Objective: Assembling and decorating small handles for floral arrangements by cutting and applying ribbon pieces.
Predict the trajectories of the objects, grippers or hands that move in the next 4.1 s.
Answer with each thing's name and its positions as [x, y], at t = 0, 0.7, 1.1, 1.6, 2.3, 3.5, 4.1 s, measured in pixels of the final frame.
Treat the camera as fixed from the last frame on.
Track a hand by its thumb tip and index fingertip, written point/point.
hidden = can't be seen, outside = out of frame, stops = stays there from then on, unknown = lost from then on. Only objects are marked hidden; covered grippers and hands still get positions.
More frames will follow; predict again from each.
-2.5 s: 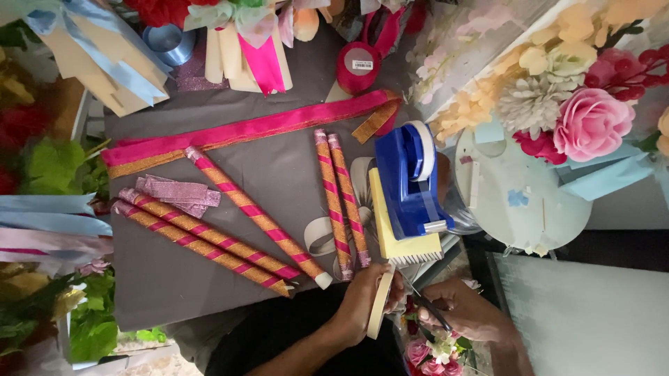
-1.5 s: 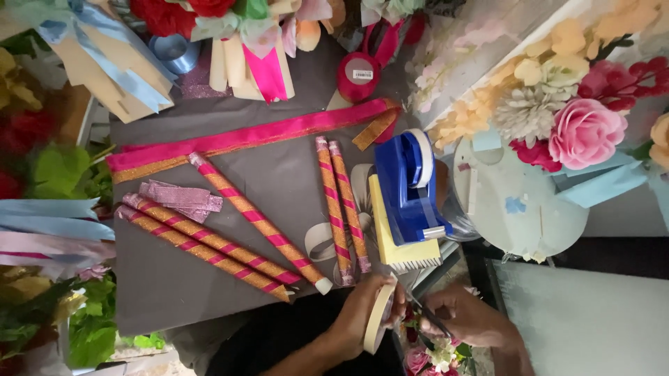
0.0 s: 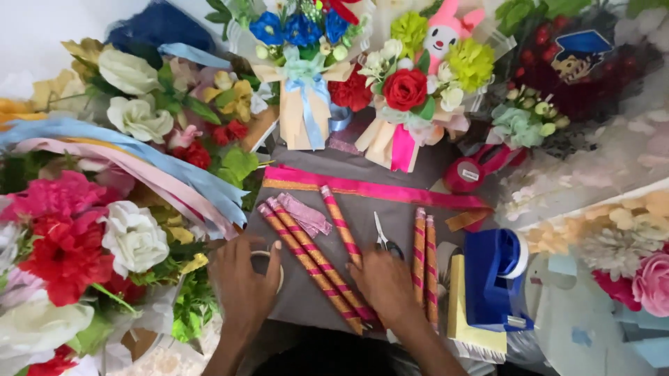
gold and pink striped stick: [353, 254] [292, 314] [239, 308] [251, 311] [272, 315] [316, 344] [359, 308]
pink glitter ribbon piece: hidden hidden hidden [290, 200] [329, 235] [396, 293] [402, 310]
left hand: [275, 246]/[263, 247] [295, 276]/[294, 296] [234, 253]/[259, 271] [251, 262]/[272, 286] [280, 248]/[294, 283] [378, 277]/[377, 318] [400, 296]/[397, 304]
right hand: [348, 268]/[366, 274] outside/[269, 346] [291, 281]/[287, 283] [294, 210]/[295, 204] [333, 226]/[335, 235] [398, 286]/[392, 266] [396, 296]/[398, 284]

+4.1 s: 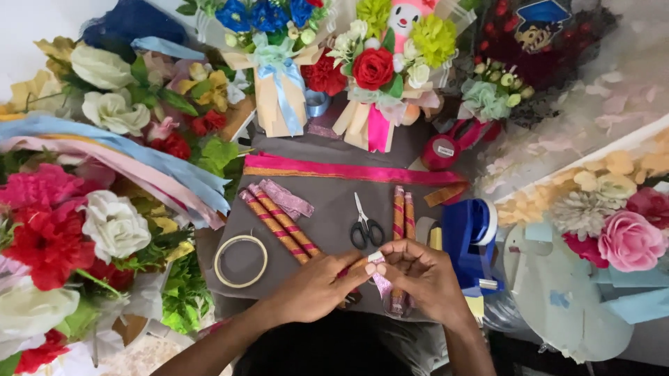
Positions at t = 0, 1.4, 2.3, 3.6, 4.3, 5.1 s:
gold and pink striped stick: [340, 280] [290, 283] [278, 281] [283, 289] [304, 300] [314, 303]
pink glitter ribbon piece: [380, 280] [385, 266] [382, 271] [386, 271] [371, 244] [361, 239]
left hand: [375, 265]/[376, 275] [379, 263]/[366, 283] [376, 271]/[356, 283] [379, 276]/[382, 264] [359, 236]/[355, 263] [354, 225]/[345, 269]
right hand: [376, 268]/[378, 257] [487, 324]/[481, 327] [382, 263]/[387, 272] [382, 270]/[384, 274] [372, 249]/[370, 257] [367, 243]/[369, 252]

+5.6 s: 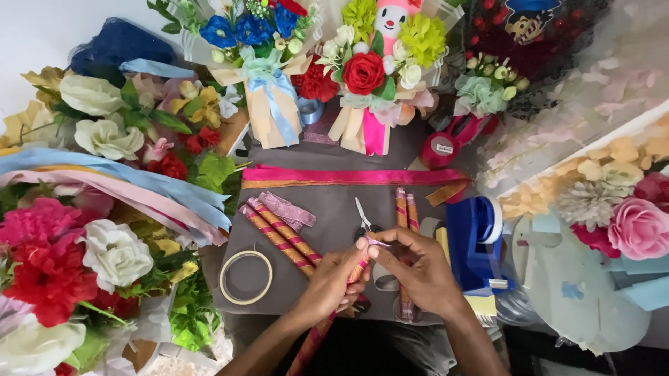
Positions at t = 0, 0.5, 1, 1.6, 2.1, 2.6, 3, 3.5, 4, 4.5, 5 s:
gold and pink striped stick: [326, 317] [326, 314] [328, 316] [326, 316] [331, 316] [332, 316] [335, 326] [339, 323] [338, 334] [346, 335] [354, 330]
pink glitter ribbon piece: [374, 242] [369, 242] [365, 246] [369, 240] [368, 244] [367, 247] [379, 253] [380, 261] [384, 271] [392, 269] [401, 260]
left hand: [366, 240]/[363, 280] [354, 230]/[348, 275] [353, 236]/[348, 280] [357, 233]/[353, 275] [355, 234]/[353, 278] [356, 239]/[348, 285] [374, 263]/[375, 291] [376, 268]/[371, 294] [377, 278]/[374, 305] [387, 280]/[384, 303] [398, 267]/[390, 293]
right hand: [370, 251]/[364, 240] [373, 247]/[374, 258] [371, 252]/[363, 226] [374, 247]/[370, 249] [373, 248]/[370, 254] [371, 256]/[364, 239] [380, 262]/[379, 256] [476, 332]/[472, 329] [494, 320]/[487, 325] [505, 324]/[501, 327] [418, 276]/[416, 280]

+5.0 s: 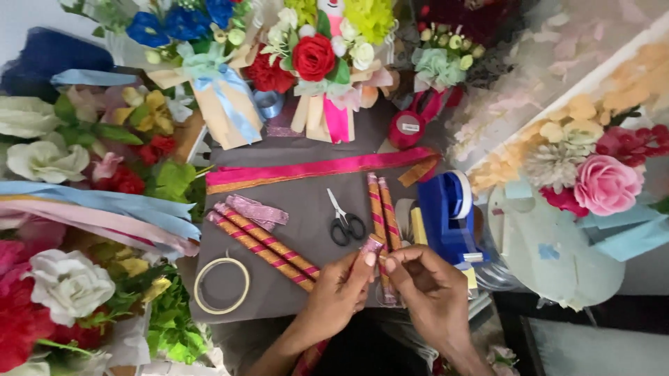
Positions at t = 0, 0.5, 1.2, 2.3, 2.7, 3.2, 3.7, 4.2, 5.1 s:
gold and pink striped stick: [332, 324] [331, 323] [334, 323] [306, 275] [294, 247] [302, 223] [306, 232] [304, 237] [310, 244]
gold and pink striped stick: [281, 251] [281, 251] [281, 251] [281, 251] [281, 251] [281, 251] [281, 251] [275, 246] [242, 245]
pink glitter ribbon piece: [373, 247] [373, 245] [377, 249] [288, 171] [249, 170] [247, 158] [272, 168] [267, 185] [268, 185]
left hand: [370, 255]/[367, 281] [373, 257]/[368, 280] [374, 253]/[368, 289] [285, 178]/[307, 200] [245, 175]/[271, 188] [202, 208]/[218, 192] [305, 280]/[314, 262] [310, 268]/[312, 269] [255, 243]/[282, 250]
right hand: [389, 262]/[388, 265] [383, 252]/[384, 253] [380, 251]/[366, 251] [366, 261]/[350, 258] [323, 277]/[320, 279] [338, 256]/[336, 249] [333, 263]/[339, 260] [339, 274]/[345, 266] [332, 257]/[343, 246]

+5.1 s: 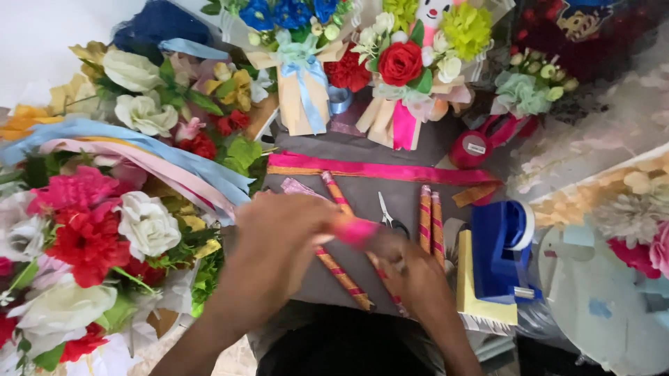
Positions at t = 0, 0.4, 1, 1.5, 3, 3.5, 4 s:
gold and pink striped stick: [324, 225] [194, 293] [182, 288] [232, 273] [342, 320] [443, 331] [460, 298]
pink glitter ribbon piece: hidden hidden hidden [313, 189] [390, 282] [428, 270] [425, 269]
left hand: [328, 226]/[352, 238] [222, 244]/[245, 227] [260, 228]/[288, 223] [287, 211]/[309, 215] [377, 275]/[366, 282] [397, 262]/[408, 260] [408, 269]/[410, 280]
right hand: [376, 259]/[387, 250] [311, 207]/[314, 199] [321, 209]/[326, 212] [318, 192]/[318, 186] [390, 282]/[390, 283] [431, 262]/[429, 264] [426, 259]/[428, 261]

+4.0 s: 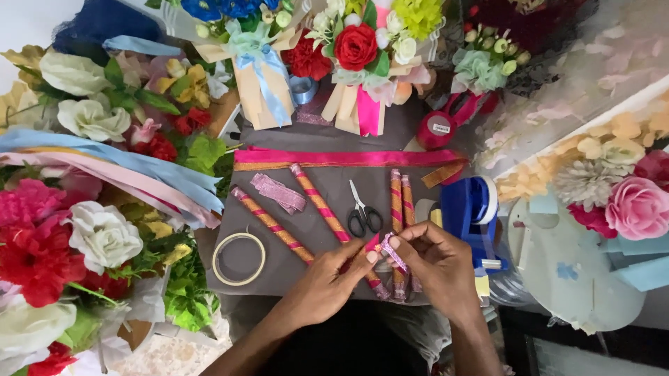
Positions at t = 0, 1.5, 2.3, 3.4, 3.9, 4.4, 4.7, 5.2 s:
gold and pink striped stick: [329, 280] [296, 292] [300, 291] [285, 286] [285, 285] [290, 290] [315, 271] [313, 302]
pink glitter ribbon piece: [393, 253] [383, 264] [381, 256] [385, 267] [384, 266] [383, 260] [371, 237] [364, 231]
left hand: [375, 254]/[380, 265] [366, 265]/[354, 279] [374, 264]/[343, 287] [378, 272]/[342, 286] [381, 271]/[337, 284] [377, 263]/[334, 280] [356, 234]/[348, 265] [348, 227]/[349, 268]
right hand: [393, 242]/[395, 244] [408, 274]/[406, 259] [485, 300]/[481, 301] [389, 260]/[391, 268] [380, 264]/[393, 268] [385, 229]/[373, 238] [372, 241]/[374, 252] [367, 232]/[370, 243]

